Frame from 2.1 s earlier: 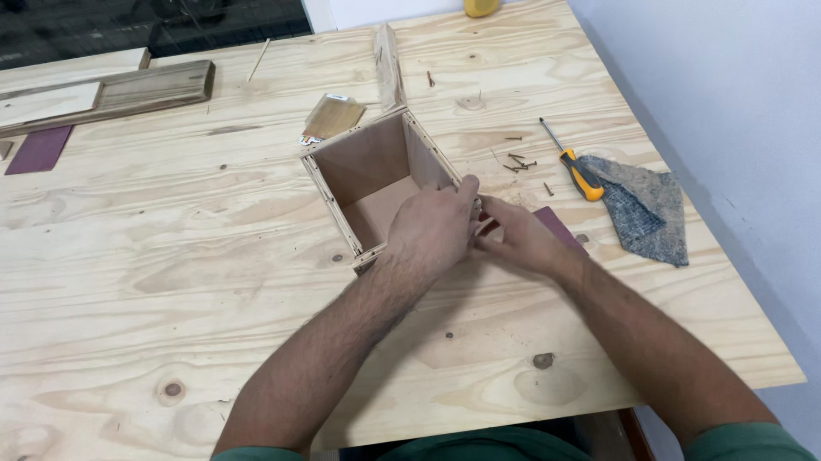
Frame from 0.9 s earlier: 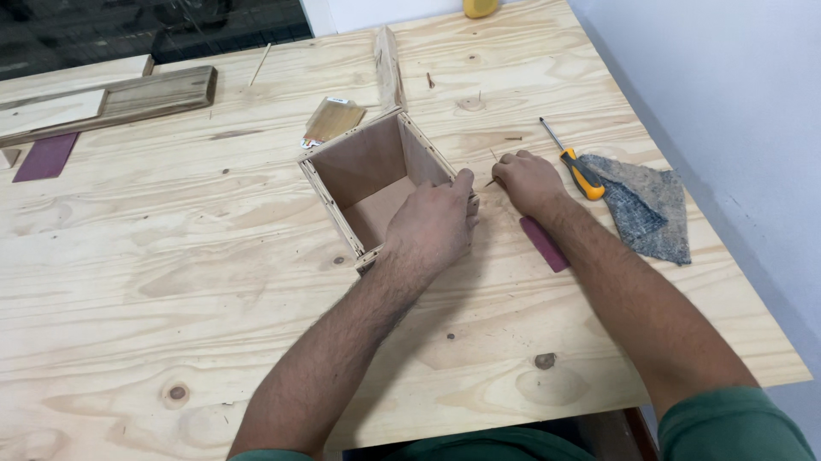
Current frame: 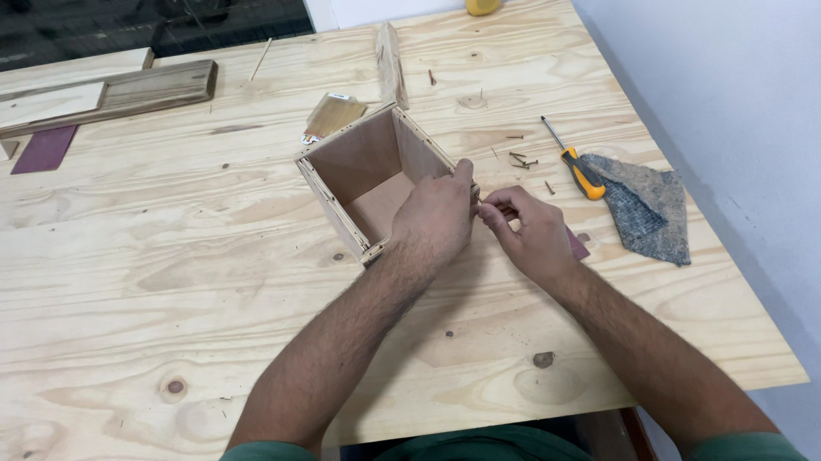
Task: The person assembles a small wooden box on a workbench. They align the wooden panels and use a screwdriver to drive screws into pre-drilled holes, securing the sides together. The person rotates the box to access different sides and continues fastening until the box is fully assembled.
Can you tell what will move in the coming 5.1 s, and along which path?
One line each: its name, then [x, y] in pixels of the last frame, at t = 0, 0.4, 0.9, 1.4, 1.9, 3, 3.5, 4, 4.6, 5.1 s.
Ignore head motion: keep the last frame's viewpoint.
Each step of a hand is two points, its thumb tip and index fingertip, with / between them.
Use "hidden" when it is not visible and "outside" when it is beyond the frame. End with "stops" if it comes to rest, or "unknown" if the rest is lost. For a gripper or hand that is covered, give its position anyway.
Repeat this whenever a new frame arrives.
small open plywood box: [385, 192] [388, 199] [394, 205] [378, 219] stops
orange and black screwdriver: [573, 163] [573, 163] [573, 163] [573, 163] [573, 163] [588, 139] [564, 147] [564, 151] stops
brass wood screw: [478, 205] [479, 203] hidden hidden hidden [464, 157] stops
left hand: [474, 211]/[461, 187] [466, 221]/[458, 178] [401, 141]/[407, 117] [417, 157]/[423, 139] [426, 157]/[454, 138] [431, 158]/[463, 151] [423, 158]/[449, 151] [422, 160]/[449, 152] [421, 159]/[450, 152] [428, 157]/[453, 151]
right hand: [483, 204]/[486, 206] [482, 204]/[487, 204] [486, 189]/[486, 206] [469, 158]/[463, 168] [467, 149]/[462, 184] [613, 135]/[630, 127] [628, 134]/[627, 127] [628, 139]/[631, 132] [625, 140]/[628, 136] [627, 141]/[628, 145]

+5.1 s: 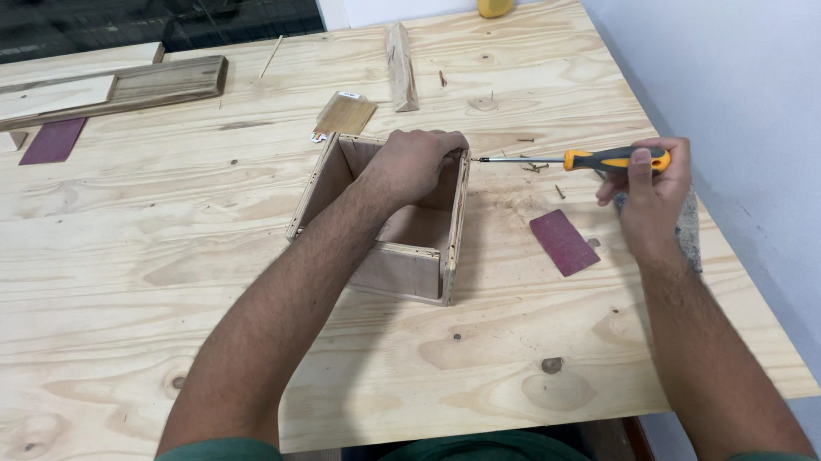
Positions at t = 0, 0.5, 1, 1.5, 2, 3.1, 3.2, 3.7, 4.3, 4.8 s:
right hand: [641, 148]/[641, 152] [636, 153]/[643, 144] [635, 158]/[636, 153] [626, 167]/[636, 161] [626, 168]/[637, 147] [616, 172]/[632, 151] [620, 166]/[632, 156] [614, 173]/[635, 151] [621, 168]/[633, 154] [625, 163]/[633, 154]

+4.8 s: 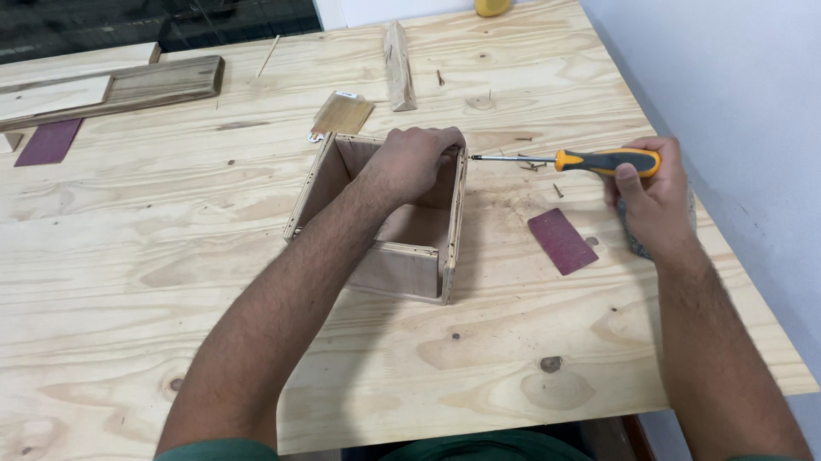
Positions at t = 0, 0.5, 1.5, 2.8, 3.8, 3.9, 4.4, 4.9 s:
right hand: [623, 161]/[632, 152] [624, 154]/[626, 160] [620, 165]/[626, 152] [619, 164]/[628, 151] [631, 155]/[625, 173] [634, 159]/[626, 154] [615, 159]/[620, 168] [610, 175]/[616, 159]

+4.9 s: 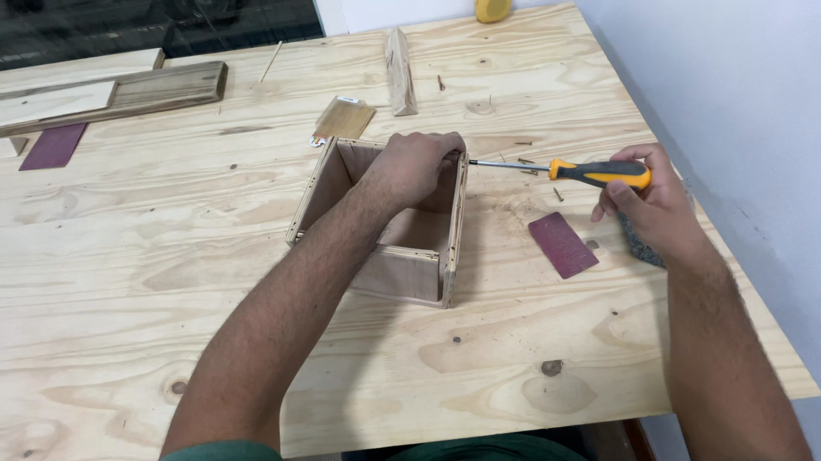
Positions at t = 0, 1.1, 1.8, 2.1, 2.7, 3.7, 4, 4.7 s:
orange and black screwdriver: [561, 170] [559, 170] [561, 167] [559, 169] [558, 169] [625, 139] [603, 159] [567, 167]
left hand: [435, 163]/[458, 158] [440, 160]/[460, 157] [438, 159]/[458, 156] [440, 160]/[458, 156] [440, 157]/[458, 157] [436, 162]/[457, 157] [466, 227]/[452, 201] [453, 281]/[427, 248]
right hand: [611, 180]/[616, 163] [612, 164]/[619, 180] [611, 171]/[615, 161] [603, 175]/[613, 159] [604, 172]/[616, 170] [677, 138]/[661, 159] [615, 163]/[623, 161] [555, 206]/[563, 206]

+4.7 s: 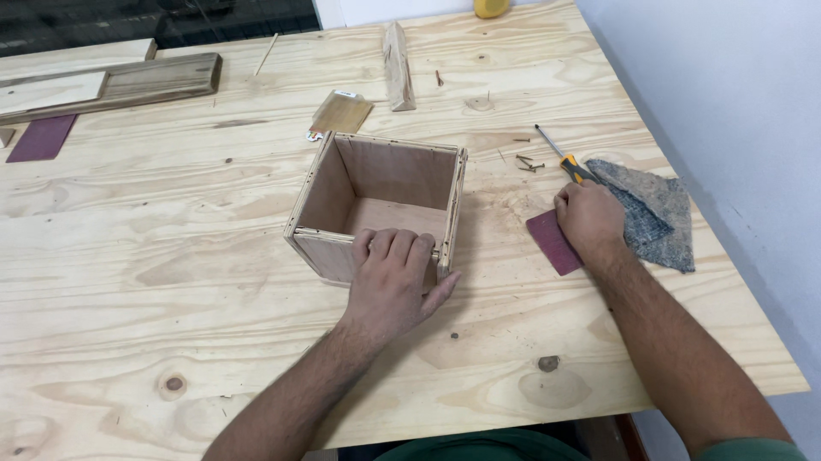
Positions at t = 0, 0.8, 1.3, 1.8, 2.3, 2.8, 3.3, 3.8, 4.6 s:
brass wood screw: hidden hidden hidden hidden hidden [474, 260] [473, 255] [470, 258] [456, 211]
left hand: [455, 277]/[429, 244] [456, 283]/[430, 248] [456, 281]/[430, 249] [455, 282]/[431, 249] [456, 282]/[430, 248] [459, 280]/[434, 248] [474, 273]/[445, 244] stops
right hand: [555, 202]/[562, 202] [551, 180]/[556, 169] [549, 185]/[563, 179] [561, 172]/[562, 173] [548, 178]/[552, 178] [484, 264]/[483, 248] [480, 261]/[484, 248] [472, 247]/[474, 255] [566, 177]/[571, 175]

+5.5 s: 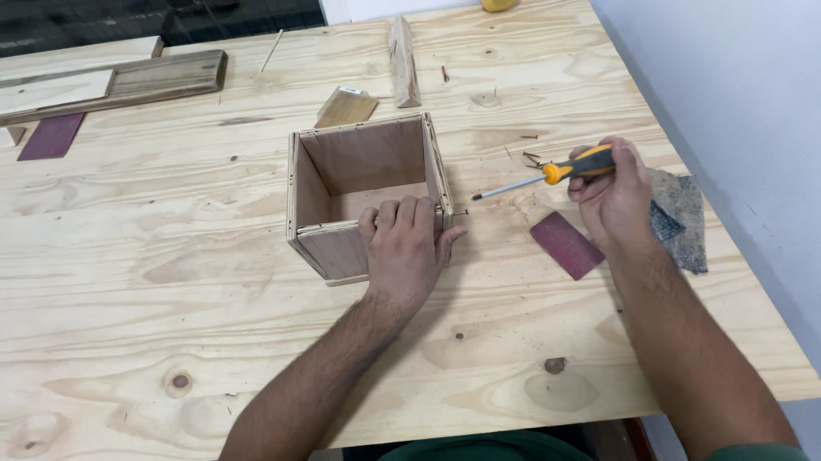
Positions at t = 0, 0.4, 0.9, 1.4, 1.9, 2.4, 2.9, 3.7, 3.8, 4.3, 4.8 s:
orange and black screwdriver: [555, 173] [551, 188] [551, 185] [550, 183] [551, 187] [550, 190] [552, 188] [549, 191] stops
right hand: [620, 143]/[604, 145] [624, 156]/[611, 156] [625, 155]/[612, 153] [614, 168]/[609, 139] [609, 166]/[600, 159] [610, 167]/[598, 169] [611, 173]/[607, 164] [607, 175]/[599, 167] [604, 179]/[593, 169] [603, 180]/[597, 166] [607, 173]/[593, 170]

